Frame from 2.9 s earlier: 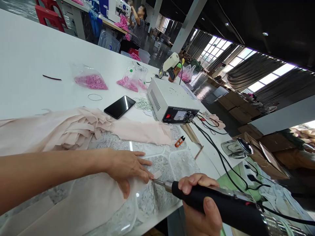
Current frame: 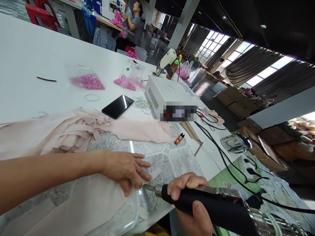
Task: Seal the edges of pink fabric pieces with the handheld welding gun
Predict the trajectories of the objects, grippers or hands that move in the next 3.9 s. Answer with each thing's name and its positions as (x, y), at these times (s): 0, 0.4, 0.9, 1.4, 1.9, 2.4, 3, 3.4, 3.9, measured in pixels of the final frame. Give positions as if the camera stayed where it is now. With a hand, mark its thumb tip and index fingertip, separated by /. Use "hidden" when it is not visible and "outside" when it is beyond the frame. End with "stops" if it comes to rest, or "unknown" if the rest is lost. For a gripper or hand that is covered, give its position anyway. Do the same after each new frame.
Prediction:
black handheld welding gun: (211, 206) (207, 207) (204, 208) (219, 208) (219, 204) (222, 202) (214, 212) (202, 212) (199, 217)
pale pink fabric piece: (90, 206) (88, 208) (88, 209) (90, 206) (89, 207) (92, 203) (89, 206) (86, 207) (83, 209)
left hand: (131, 197)/(133, 196) (129, 197)/(133, 195) (129, 196)/(134, 195) (128, 198)/(132, 195) (133, 197)/(128, 197) (130, 195)/(125, 203) stops
right hand: (198, 202)/(189, 190) (198, 204)/(188, 194) (192, 210)/(183, 198) (211, 201)/(204, 190) (201, 191)/(199, 182) (201, 188)/(199, 179) (202, 209)/(191, 192) (187, 213)/(179, 194) (187, 218)/(178, 200)

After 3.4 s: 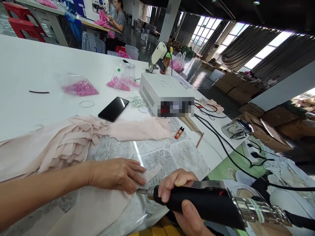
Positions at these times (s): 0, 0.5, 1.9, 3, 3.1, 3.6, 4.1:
black handheld welding gun: (201, 202) (198, 206) (231, 193) (212, 165) (207, 163) (203, 160) (203, 164)
pale pink fabric piece: (94, 210) (90, 212) (106, 192) (121, 186) (121, 184) (125, 177) (126, 175)
left hand: (132, 195)/(133, 201) (132, 197)/(131, 201) (131, 212)/(143, 193) (135, 193)/(147, 182) (134, 189)/(147, 178) (131, 172)/(156, 168) (134, 174)/(156, 168)
right hand: (187, 204)/(179, 187) (187, 209)/(177, 193) (216, 187)/(204, 177) (205, 161)/(199, 155) (201, 157)/(196, 153) (197, 156)/(190, 152) (196, 159)/(188, 153)

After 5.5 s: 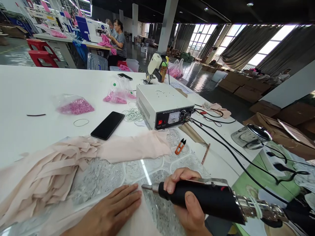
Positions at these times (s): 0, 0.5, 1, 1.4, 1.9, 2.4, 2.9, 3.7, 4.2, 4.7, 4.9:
black handheld welding gun: (203, 199) (202, 202) (203, 199) (203, 198) (212, 205) (206, 202) (235, 230) (240, 230) outside outside outside
pale pink fabric piece: (101, 218) (99, 221) (103, 220) (105, 219) (104, 219) (108, 216) (110, 217) (109, 221) (112, 227) (107, 231) (105, 233)
left hand: (122, 207)/(144, 202) (123, 211)/(143, 204) (118, 208)/(144, 203) (120, 210)/(146, 204) (121, 210)/(146, 207) (119, 209)/(145, 206) (131, 212)/(147, 206) (133, 218)/(148, 208) (140, 235)/(151, 218) outside/(151, 226) outside/(151, 226)
right hand: (191, 193)/(183, 182) (189, 195)/(182, 184) (189, 191)/(183, 183) (187, 190)/(182, 181) (198, 200)/(190, 190) (190, 197)/(184, 187) (217, 232)/(204, 211) (221, 229)/(209, 209) outside unknown

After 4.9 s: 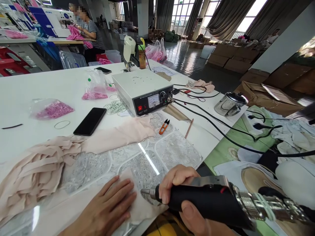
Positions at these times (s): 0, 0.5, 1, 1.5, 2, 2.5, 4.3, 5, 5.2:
black handheld welding gun: (202, 201) (187, 194) (212, 207) (221, 221) (201, 206) (215, 206) (233, 235) (219, 223) (216, 222)
pale pink fabric piece: (94, 208) (94, 208) (96, 208) (97, 208) (96, 210) (96, 208) (90, 214) (88, 215) (88, 217)
left hand: (126, 207)/(137, 196) (126, 208)/(138, 196) (127, 210)/(139, 195) (129, 214)/(140, 197) (129, 215)/(140, 198) (128, 211)/(138, 194) (136, 214)/(146, 199) (149, 227)/(151, 202) (149, 227)/(150, 201)
right hand: (185, 205)/(177, 187) (168, 198)/(165, 182) (193, 209)/(184, 192) (200, 225)/(189, 201) (182, 210)/(175, 190) (198, 211)/(190, 192) outside/(217, 227) (207, 231)/(195, 207) unknown

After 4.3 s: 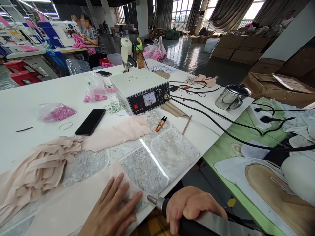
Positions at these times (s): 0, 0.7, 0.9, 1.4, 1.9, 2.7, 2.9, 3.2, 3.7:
black handheld welding gun: (207, 227) (195, 215) (192, 214) (183, 212) (177, 205) (172, 202) (170, 201) (167, 199) (166, 198)
left hand: (131, 209)/(140, 194) (143, 221)/(145, 197) (143, 221)/(144, 197) stops
right hand: (198, 232)/(190, 217) (183, 222)/(174, 200) unknown

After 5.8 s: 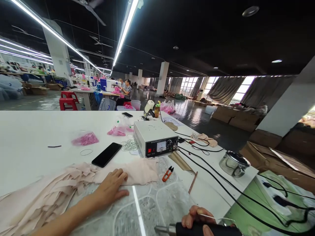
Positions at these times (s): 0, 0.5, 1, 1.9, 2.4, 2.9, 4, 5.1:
black handheld welding gun: hidden hidden outside (202, 218) (195, 221) (208, 219) (206, 212) (213, 219)
pale pink fabric piece: (125, 174) (130, 182) (120, 233) (117, 219) (121, 213) (120, 210) (130, 199) (139, 194)
left hand: (128, 187)/(128, 178) (125, 187)/(125, 197) outside outside outside outside outside/(150, 225) outside/(152, 223)

